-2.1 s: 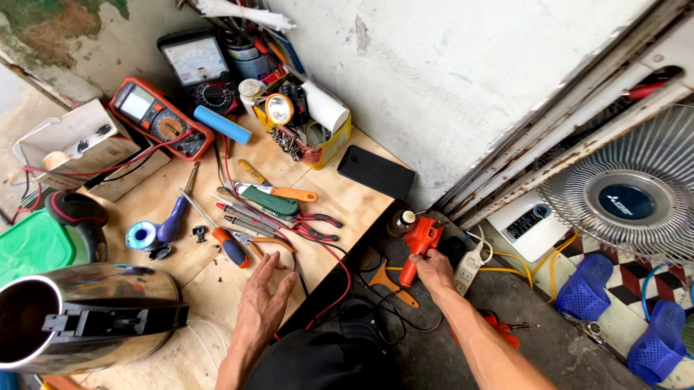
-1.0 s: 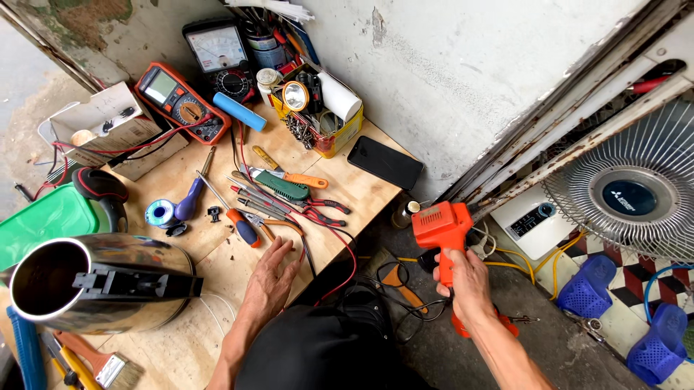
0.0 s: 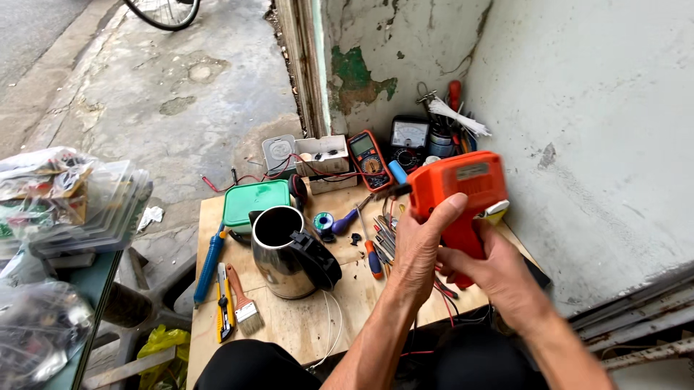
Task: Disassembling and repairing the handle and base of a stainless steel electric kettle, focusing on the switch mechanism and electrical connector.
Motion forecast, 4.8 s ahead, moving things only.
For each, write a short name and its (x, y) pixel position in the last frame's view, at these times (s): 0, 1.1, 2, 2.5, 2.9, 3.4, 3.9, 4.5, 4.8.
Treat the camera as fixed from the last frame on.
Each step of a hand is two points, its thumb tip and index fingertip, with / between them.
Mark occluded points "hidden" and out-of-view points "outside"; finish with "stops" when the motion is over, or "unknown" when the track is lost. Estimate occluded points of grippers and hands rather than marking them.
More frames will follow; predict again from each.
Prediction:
orange soldering gun: (458, 195) (416, 175) (396, 162) (358, 121) (370, 135) (386, 142) (392, 141) (370, 148) (364, 151)
small white cardboard box with flux tin: (322, 155) (322, 155) (322, 155) (322, 155) (322, 155) (321, 147) (327, 133) (271, 153) (259, 187)
left hand: (458, 198)/(457, 196) (328, 250)/(326, 253) (291, 277)/(304, 281) unknown
right hand: (436, 247)/(448, 235) (393, 189)/(394, 191) (371, 173)/(373, 177) (338, 136)/(347, 151) (351, 149)/(360, 162) (370, 155)/(374, 160) (375, 152)/(378, 158) (356, 167)/(362, 177) (356, 167)/(362, 178)

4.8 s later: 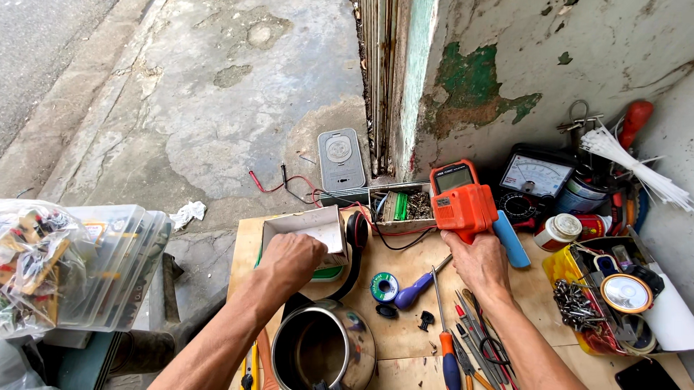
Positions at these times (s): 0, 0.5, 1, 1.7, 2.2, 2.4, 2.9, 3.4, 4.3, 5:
orange soldering gun: (464, 210) (460, 213) (459, 215) outside outside outside outside outside outside outside
left hand: (310, 259)/(310, 262) (286, 274)/(286, 245) outside outside outside outside outside outside outside outside
right hand: (448, 234)/(453, 250) (440, 232)/(451, 236) (437, 237)/(443, 250) outside outside outside outside outside outside outside

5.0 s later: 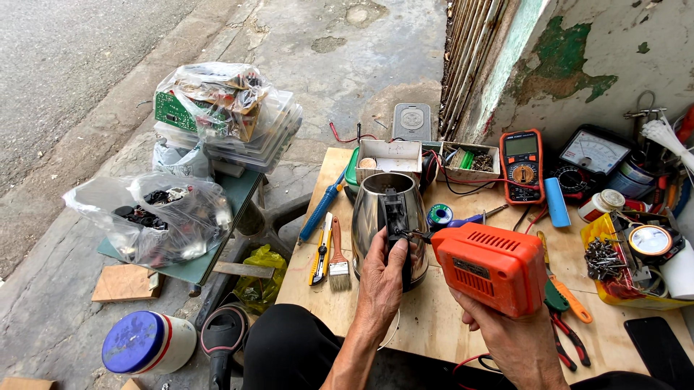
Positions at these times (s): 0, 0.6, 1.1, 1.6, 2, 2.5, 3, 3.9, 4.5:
orange soldering gun: (490, 269) (484, 276) (487, 275) (495, 277) (505, 275) (499, 275) stops
right hand: (455, 299)/(459, 292) (505, 310)/(451, 285) (507, 310)/(453, 283) (519, 312)/(455, 278) (496, 317)/(463, 290) (486, 323)/(457, 292) (493, 319)/(458, 289) (493, 323)/(460, 292) (462, 308)/(467, 305)

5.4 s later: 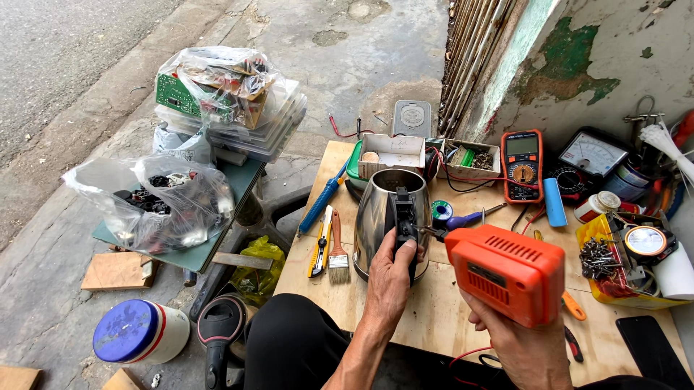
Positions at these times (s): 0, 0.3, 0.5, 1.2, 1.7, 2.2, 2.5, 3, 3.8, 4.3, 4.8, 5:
orange soldering gun: (506, 273) (529, 272) (529, 275) (560, 274) (592, 276) (549, 293) (505, 294) (465, 288) (457, 271) (457, 266) (460, 261) (461, 262)
stainless steel electric kettle: (394, 221) (398, 227) (398, 238) (403, 251) (404, 249) (404, 251) (404, 251) (403, 248) (406, 235) stops
left hand: (409, 242)/(420, 239) (406, 258)/(406, 252) (404, 281)/(397, 266) (402, 301)/(396, 276) (400, 297)/(394, 273) (371, 291)/(380, 283) (399, 310)/(398, 302) (390, 295)/(386, 285) (377, 278)/(375, 275) (379, 275)/(378, 271) stops
right hand: (476, 304)/(469, 292) (484, 302)/(475, 295) (483, 304)/(473, 299) (511, 289)/(537, 278) (541, 283)/(552, 291) (530, 319)/(565, 276) (498, 319)/(529, 300) (471, 311)/(487, 293) (461, 298)/(471, 284) (459, 289)/(472, 276) (463, 287)/(476, 277) (466, 289)/(485, 268)

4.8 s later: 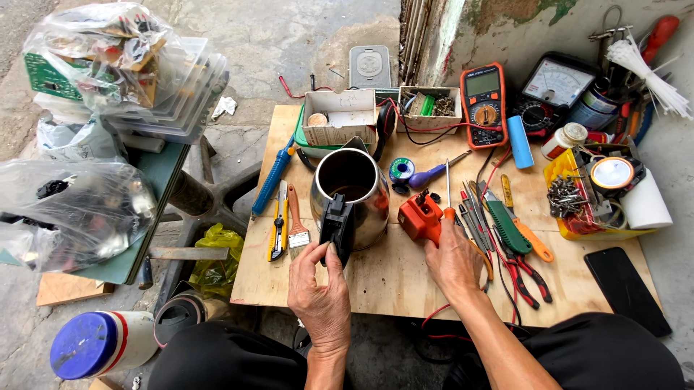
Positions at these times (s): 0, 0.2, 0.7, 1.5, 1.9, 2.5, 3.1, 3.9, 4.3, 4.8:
orange soldering gun: (422, 219) (422, 219) (425, 222) (425, 222) (433, 220) (584, 269) (577, 250) stops
stainless steel electric kettle: (349, 200) (349, 201) (357, 194) (347, 173) (351, 172) (355, 173) (358, 174) (351, 171) (357, 177) (365, 189)
left hand: (330, 250)/(326, 246) (331, 250)/(328, 246) (352, 241)/(351, 243) (318, 166)/(322, 172) (318, 170)/(320, 175) (319, 170)/(320, 171) (330, 179)/(330, 182) (340, 186)/(332, 165) (358, 195)/(344, 169) (379, 197)/(352, 172)
right hand: (429, 243)/(442, 231) (431, 246)/(449, 221) (352, 269)/(350, 245) (420, 252)/(420, 249) (440, 247)/(448, 242) (574, 296)/(591, 297) (517, 256)/(527, 245) (434, 213)/(432, 218) (447, 188)/(443, 191) (387, 181)/(383, 178)

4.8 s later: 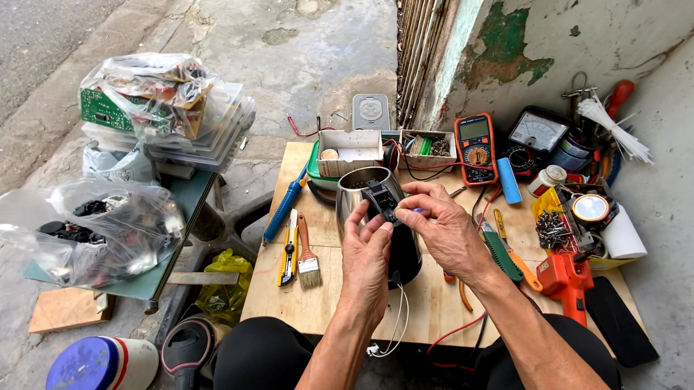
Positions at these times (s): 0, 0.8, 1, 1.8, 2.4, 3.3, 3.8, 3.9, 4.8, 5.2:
stainless steel electric kettle: (376, 219) (376, 219) (376, 219) (380, 221) (379, 227) (307, 217) (358, 230) (371, 232) stops
left hand: (391, 225)/(365, 203) (395, 227)/(367, 203) (396, 227)/(368, 202) (405, 231)/(375, 204) (395, 230)/(380, 223) (296, 237)/(274, 221) (366, 258)/(346, 239) (388, 267)/(371, 250) (345, 280)/(342, 268) (391, 322)/(375, 311)
right hand: (398, 212)/(394, 209) (396, 210)/(393, 210) (399, 210)/(393, 210) (406, 218)/(406, 219) (410, 238)/(409, 231) (376, 265)/(372, 263) (425, 245)/(423, 246) (437, 245)/(435, 246) (501, 259)/(500, 250) (462, 275)/(457, 271)

